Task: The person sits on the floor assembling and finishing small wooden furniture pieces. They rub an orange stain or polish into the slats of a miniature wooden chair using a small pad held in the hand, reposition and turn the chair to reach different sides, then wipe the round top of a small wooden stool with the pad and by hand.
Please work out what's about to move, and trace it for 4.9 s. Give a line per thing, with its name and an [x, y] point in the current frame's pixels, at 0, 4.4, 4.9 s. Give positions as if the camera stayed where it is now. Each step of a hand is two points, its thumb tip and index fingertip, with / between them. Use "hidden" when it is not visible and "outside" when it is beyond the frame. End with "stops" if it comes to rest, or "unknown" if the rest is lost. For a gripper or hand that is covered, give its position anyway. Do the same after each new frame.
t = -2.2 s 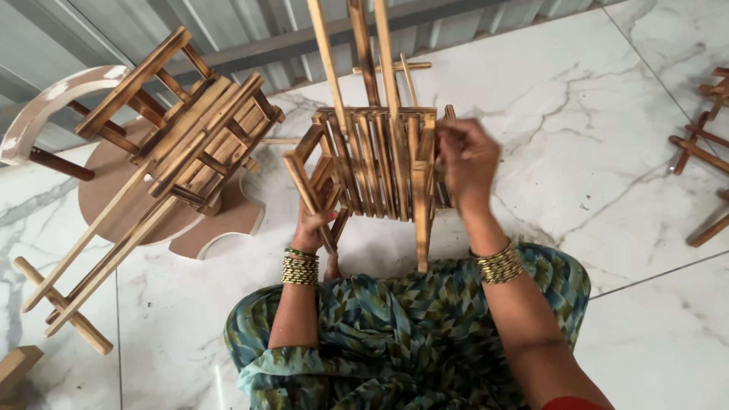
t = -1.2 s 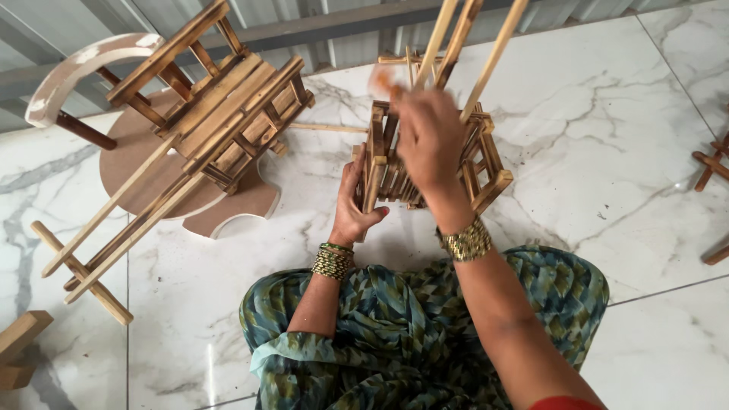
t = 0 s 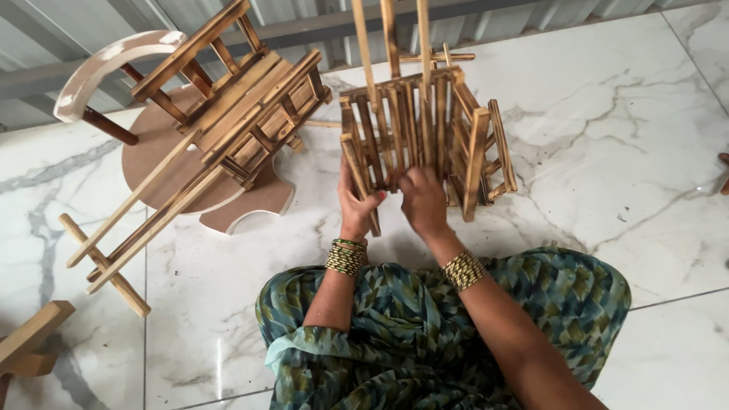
left hand: [383, 194]/[352, 145] [383, 22]/outside [372, 60]/[381, 51]
right hand: [408, 178]/[390, 166] outside/[458, 3] outside/[423, 3]

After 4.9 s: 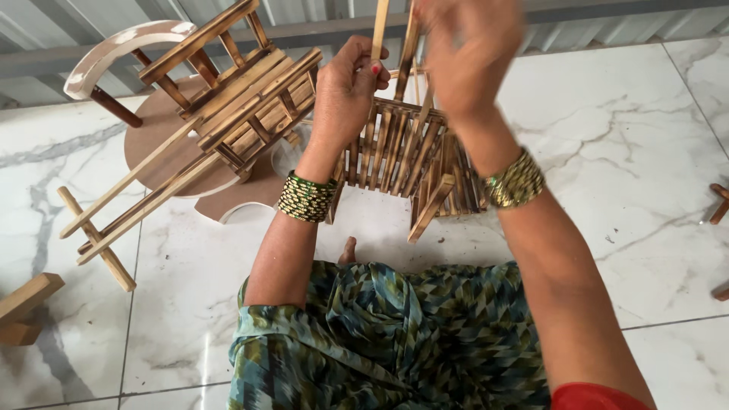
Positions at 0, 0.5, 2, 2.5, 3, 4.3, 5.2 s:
miniature wooden cart with narrow slats: [393, 146] [411, 161] [430, 174] [426, 175] [421, 174] [430, 174] [422, 171]
left hand: [372, 64]/[381, 55] [390, 85]/[397, 74] [404, 122]/[415, 109] [390, 119]/[399, 105] [387, 118]/[394, 102] [398, 116]/[408, 103] [386, 110]/[394, 98]
right hand: [416, 4]/[419, 10] [420, 3]/[408, 0] unknown

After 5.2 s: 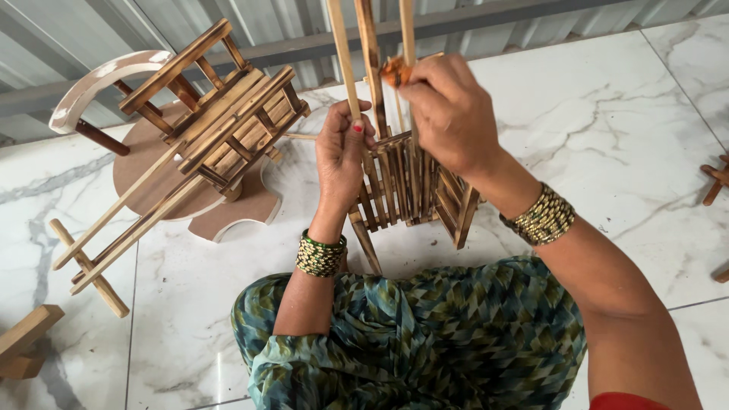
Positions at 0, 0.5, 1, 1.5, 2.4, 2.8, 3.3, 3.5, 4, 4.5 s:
miniature wooden cart with narrow slats: [401, 177] [401, 180] [401, 176] [401, 191] [399, 186] [394, 185] [394, 193] [399, 195] [388, 184] [381, 167]
small orange polishing pad: [394, 72] [384, 74] hidden hidden [422, 178] [405, 177] [343, 129] [351, 26] [366, 162] [369, 161]
left hand: [362, 120]/[369, 107] [358, 83]/[371, 75] [356, 95]/[367, 88] [367, 111]/[377, 106] [346, 142]/[327, 114] [366, 208]/[342, 161] [374, 225]/[341, 171] [376, 227]/[346, 170] [365, 218]/[336, 166] [356, 210]/[335, 161]
right hand: [413, 81]/[402, 79] [397, 78]/[393, 76] [385, 225]/[383, 224] [390, 198]/[387, 195] [440, 178]/[435, 178] [415, 177]/[411, 178] [358, 128]/[348, 124] [366, 38]/[355, 39] [372, 163]/[371, 152] [360, 193]/[351, 181]

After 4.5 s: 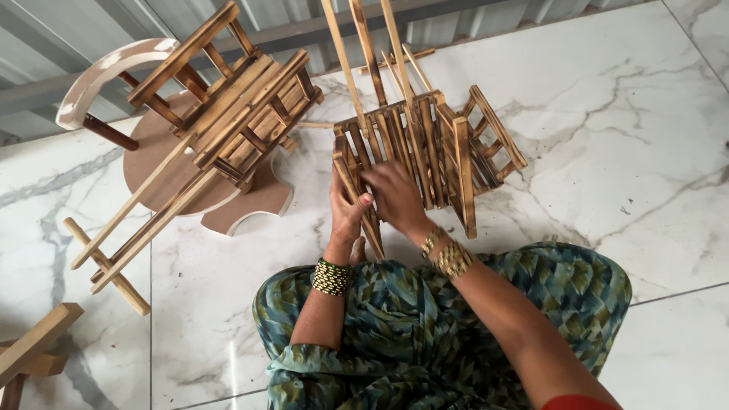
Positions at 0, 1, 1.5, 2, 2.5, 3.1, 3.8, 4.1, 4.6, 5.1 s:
miniature wooden cart with narrow slats: [399, 154] [397, 142] [373, 129] [404, 135] [406, 135] [426, 155] [425, 156] [432, 159] [429, 149] [420, 134]
small orange polishing pad: [383, 148] [390, 146] [402, 164] [414, 120] [397, 155] [367, 141] [370, 157] [379, 147] [379, 168] [380, 186]
left hand: [373, 199]/[348, 149] [361, 185]/[347, 147] [353, 171]/[305, 137] [393, 166]/[331, 122] [376, 173]/[333, 122] [398, 197]/[372, 139] [374, 194]/[361, 137] [384, 195]/[365, 127] [371, 186]/[358, 124] [368, 166]/[344, 109]
right hand: [375, 181]/[366, 169] [406, 149]/[397, 144] [410, 173]/[401, 160] [426, 142]/[418, 123] [396, 179]/[395, 157] [375, 130]/[363, 130] [372, 172]/[370, 166] [386, 165]/[378, 155] [381, 194]/[375, 188] [383, 200]/[378, 192]

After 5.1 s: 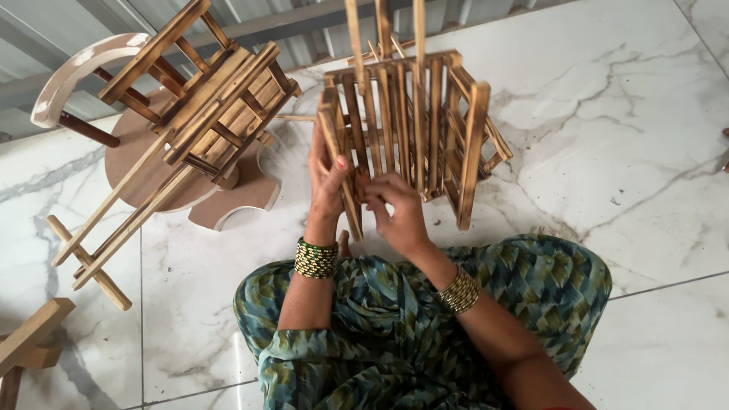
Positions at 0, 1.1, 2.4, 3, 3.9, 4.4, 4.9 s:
miniature wooden cart with narrow slats: [394, 128] [392, 132] [369, 129] [383, 145] [347, 121] [433, 135] [450, 96]
small orange polishing pad: [362, 180] hidden [394, 183] [449, 80] [426, 190] [468, 155] [521, 112]
left hand: [344, 161]/[324, 102] [359, 168]/[328, 108] [348, 161]/[301, 116] [343, 174]/[318, 127] [303, 146]/[282, 113] [386, 114]/[361, 111] [423, 90]/[380, 120]
right hand: [366, 194]/[360, 186] [375, 169]/[367, 161] [409, 192]/[406, 190] [448, 107]/[451, 105] [434, 176]/[429, 170] [501, 149]/[499, 145] [510, 125]/[519, 113]

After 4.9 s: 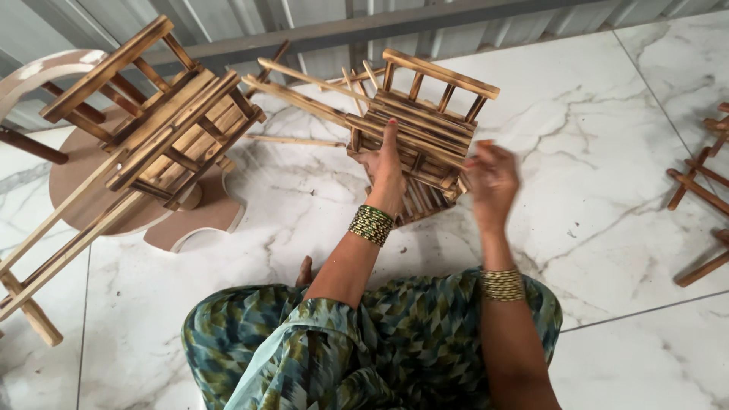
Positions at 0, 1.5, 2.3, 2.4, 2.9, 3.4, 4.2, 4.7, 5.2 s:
miniature wooden cart with narrow slats: [416, 128] [427, 112] stops
miniature wooden cart with wide slats: [160, 123] [164, 120] [208, 142] [226, 150] [318, 184] [333, 211] [331, 220] [349, 231] [352, 222]
small orange polishing pad: [483, 146] [340, 86] [297, 159] [310, 195] [296, 182] [280, 168] [275, 151] [141, 70] hidden
left hand: [392, 119]/[352, 144] [130, 190]/[180, 164] [164, 207]/[183, 175] [172, 200]/[191, 172] [255, 181]/[272, 172] [275, 189]/[298, 184] [286, 202]/[308, 198] [312, 207]/[327, 208] [308, 206]/[318, 203]
right hand: [473, 158]/[481, 147] [338, 104]/[337, 89] [300, 168]/[306, 162] [319, 198]/[318, 197] [300, 192]/[272, 175] [277, 192]/[275, 175] [287, 146]/[272, 142] [165, 75]/[134, 65] unknown

